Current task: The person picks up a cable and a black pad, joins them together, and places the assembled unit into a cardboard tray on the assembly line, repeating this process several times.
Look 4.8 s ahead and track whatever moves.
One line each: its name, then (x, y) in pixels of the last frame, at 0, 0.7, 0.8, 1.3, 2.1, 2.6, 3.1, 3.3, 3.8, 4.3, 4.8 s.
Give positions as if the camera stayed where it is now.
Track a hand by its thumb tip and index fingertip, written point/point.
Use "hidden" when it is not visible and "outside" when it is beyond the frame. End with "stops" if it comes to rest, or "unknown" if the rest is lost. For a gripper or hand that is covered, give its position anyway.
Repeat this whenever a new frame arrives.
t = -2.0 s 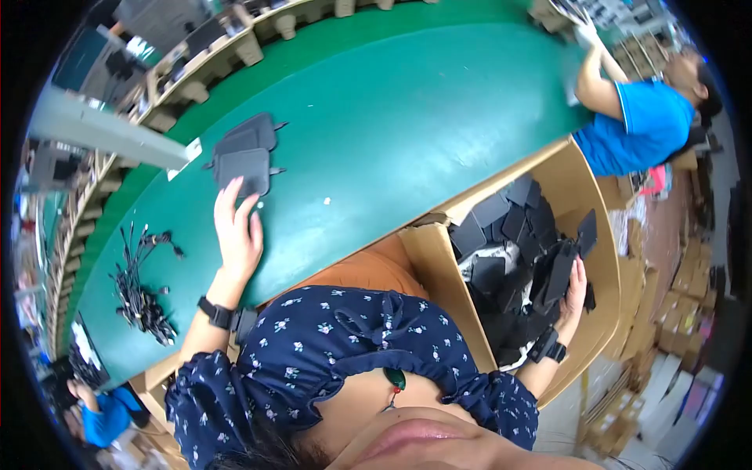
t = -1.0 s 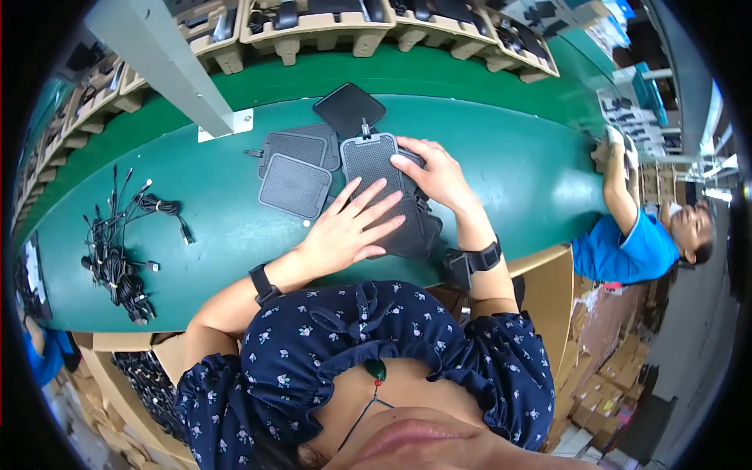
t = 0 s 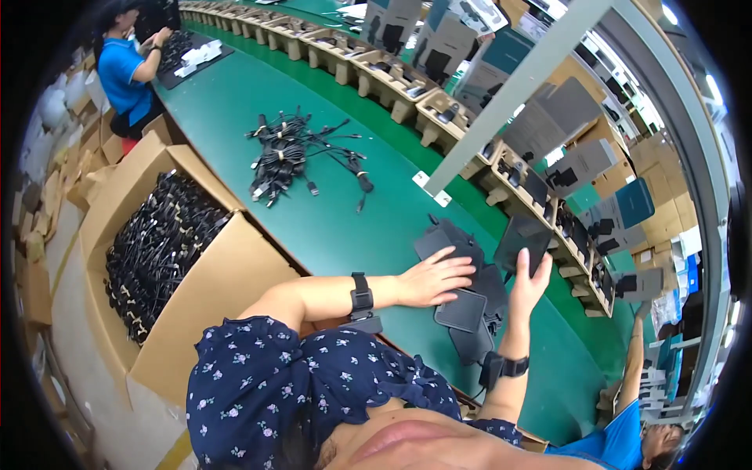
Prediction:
black square pad: (523, 244) (405, 277) (404, 277) (394, 277) (387, 274) (387, 270) (388, 270) (391, 268) (385, 268) (375, 256) (373, 254)
handful of black cables: hidden hidden hidden hidden hidden (185, 212) (160, 198) (105, 109) (252, 121) stops
left hand: (456, 297)/(470, 283) (180, 198)/(152, 185) (205, 216)/(179, 193) (206, 252)/(205, 218) (198, 241)/(197, 215) (197, 225)/(182, 211) (170, 204)/(151, 196) (130, 127)/(112, 130) (225, 99)/(213, 86) (460, 415)/(463, 433) (450, 412)/(460, 417)
right hand: (527, 251)/(532, 248) (414, 279)/(419, 271) (410, 281)/(416, 272) (400, 284)/(406, 276) (391, 283)/(396, 274) (392, 278)/(397, 269) (391, 278)/(398, 268) (395, 277)/(401, 267) (387, 276)/(393, 264) (375, 262)/(385, 249) (374, 264)/(384, 251)

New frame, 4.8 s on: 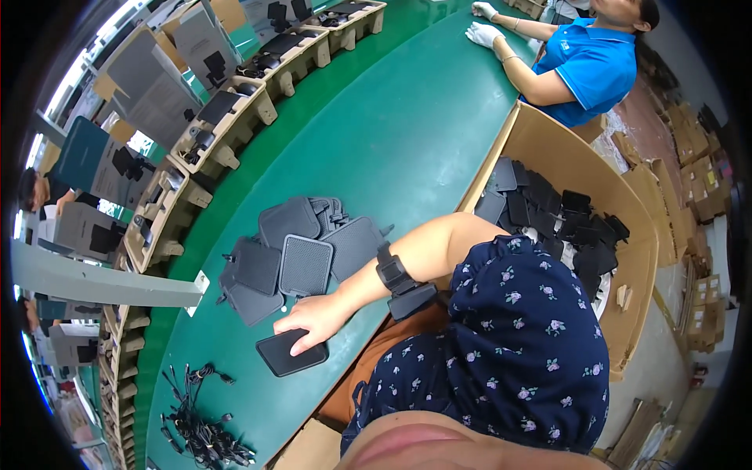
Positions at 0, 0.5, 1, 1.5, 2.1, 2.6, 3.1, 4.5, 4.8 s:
black square pad: (291, 351) (290, 354) (289, 356) (282, 363) (276, 368) (277, 369) (292, 359) (172, 156) (186, 149)
left hand: (485, 256)/(492, 236) (494, 256)/(499, 239) (488, 259)/(492, 240) (478, 279)/(484, 243) (454, 291)/(465, 249) (184, 395)/(160, 391) (183, 373)/(166, 369) (277, 303)/(251, 285) (279, 295)/(253, 280)
right hand: (301, 355)/(285, 339) (297, 357)/(283, 341) (294, 360)/(279, 344) (288, 369)/(272, 350) (283, 374)/(266, 354) (285, 372)/(263, 356) (286, 359)/(282, 347) (168, 157)/(175, 136) (183, 149)/(187, 128)

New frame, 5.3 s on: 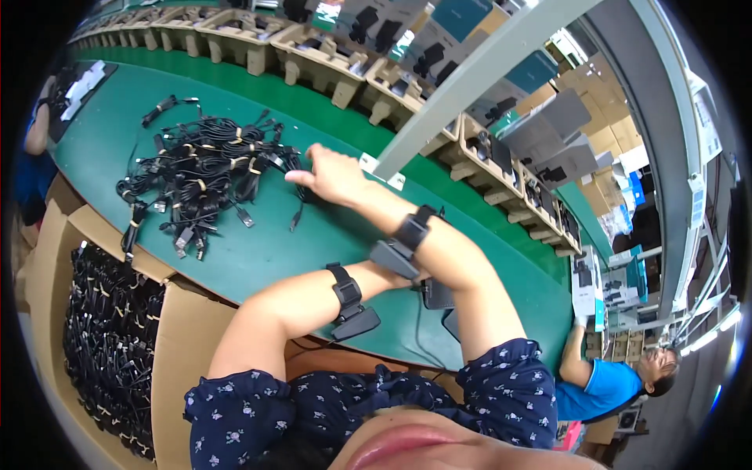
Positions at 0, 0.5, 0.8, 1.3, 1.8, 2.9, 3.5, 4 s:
coiled black USB cable: (301, 184) (370, 164) (458, 181) (417, 254) (510, 203) (493, 144) (486, 159) (494, 162)
left hand: (449, 264)/(458, 245) (440, 248)/(452, 236) (437, 216)/(445, 190) (433, 226)/(439, 240) (411, 222)/(408, 208) (409, 228)/(414, 218) (409, 228)/(413, 219) (416, 223)/(419, 217)
right hand: (297, 179)/(321, 158) (377, 175)/(380, 158) (451, 192)/(460, 176) (426, 247)/(432, 218) (495, 188)/(497, 179) (492, 142)/(494, 144) (480, 146)/(483, 146) (495, 161)/(503, 157)

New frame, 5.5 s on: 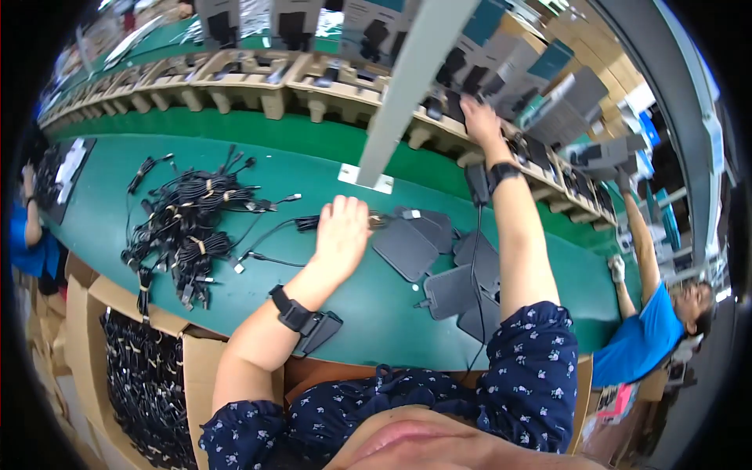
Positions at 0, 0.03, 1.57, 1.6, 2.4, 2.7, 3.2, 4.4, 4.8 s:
black square pad: (457, 107) (449, 106) (478, 127) stops
black square pad: (404, 248) (404, 248) (404, 248) (404, 248) (404, 248) (404, 248) (404, 248) (396, 232) (436, 76)
coiled black USB cable: (364, 221) (360, 222) (351, 258) (355, 255) (438, 86) (443, 93) (450, 103) (463, 122) hidden
coiled black USB cable: (313, 222) (307, 223) (312, 218) (312, 218) (320, 209) (323, 214) (323, 207) (320, 194) (325, 196)
left hand: (363, 232)/(360, 208) (361, 234)/(358, 213) (387, 220)/(389, 232) (387, 216)/(388, 227) (347, 225)/(342, 199) (352, 223)/(344, 201) (344, 224)/(340, 199) (324, 204)/(315, 190) (327, 209)/(320, 193)
right hand: (463, 99)/(464, 90) (458, 107)/(460, 99) (383, 244)/(366, 208) (384, 243)/(370, 207) (434, 82)/(439, 84) (432, 82)/(445, 84) (444, 95)/(447, 95) (402, 232)/(413, 204) (442, 77)/(457, 78)

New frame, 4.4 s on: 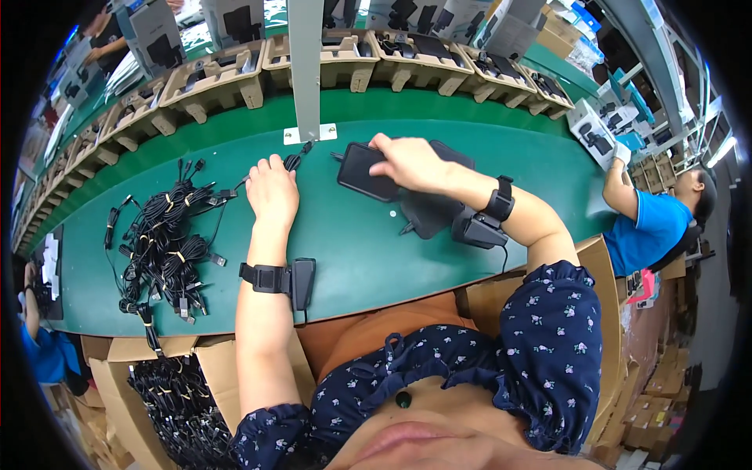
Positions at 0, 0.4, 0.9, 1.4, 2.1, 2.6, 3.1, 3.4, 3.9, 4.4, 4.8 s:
black square pad: (368, 172) (357, 18) (362, 43) (329, 43) stops
coiled black USB cable: (283, 166) (288, 165) (279, 170) (303, 150) (339, 151) (347, 124) (341, 24) hidden hidden hidden (343, 44)
left hand: (291, 175)/(278, 165) (296, 179)/(284, 166) (299, 175)/(286, 167) (317, 158)/(315, 136) (340, 146)/(361, 150) (325, 158)/(321, 161) (324, 177)/(316, 170) (332, 175)/(325, 169) (337, 177)/(330, 172) (330, 174)/(326, 168) (270, 160)/(262, 151)
right hand: (375, 172)/(378, 142) (364, 19)/(380, 15) (356, 40)/(362, 34) (322, 144)/(300, 122) (347, 132)/(326, 111) (363, 128)/(353, 108) (331, 23)/(335, 21) (311, 38)/(312, 33) (326, 38)/(332, 35) (332, 43)/(335, 32) (348, 63)/(347, 46)

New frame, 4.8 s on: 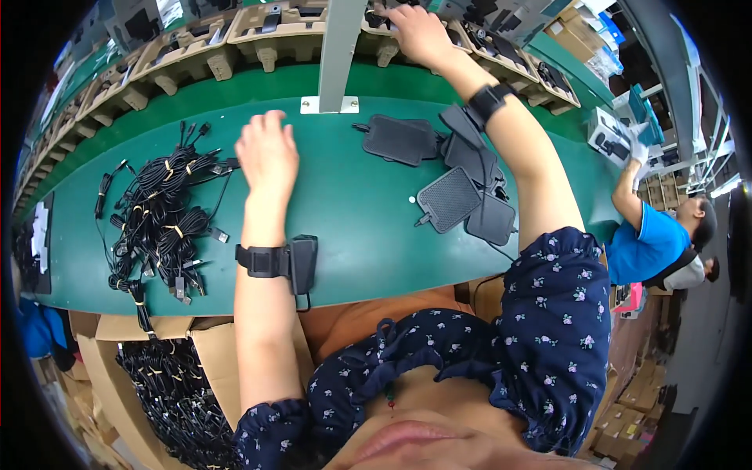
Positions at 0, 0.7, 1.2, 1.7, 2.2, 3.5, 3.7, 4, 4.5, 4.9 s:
black square pad: (394, 139) (392, 144) (420, 47) (379, 16) outside outside outside (373, 4) (371, 20) (377, 19)
coiled black USB cable: (188, 167) (182, 184) (294, 135) (315, 155) (316, 158) (325, 148) (324, 149) (312, 155) stops
left hand: (287, 130)/(280, 120) (179, 154)/(174, 147) (301, 143)/(299, 126) (324, 165)/(316, 151) (324, 168)/(317, 154) (332, 159)/(324, 146) (323, 160)/(317, 145) (320, 162)/(313, 147) stops
right hand: (382, 38)/(384, 20) (425, 155)/(399, 133) (435, 41)/(434, 32) outside outside outside outside outside (370, 11)/outside (417, 49)/(418, 44)

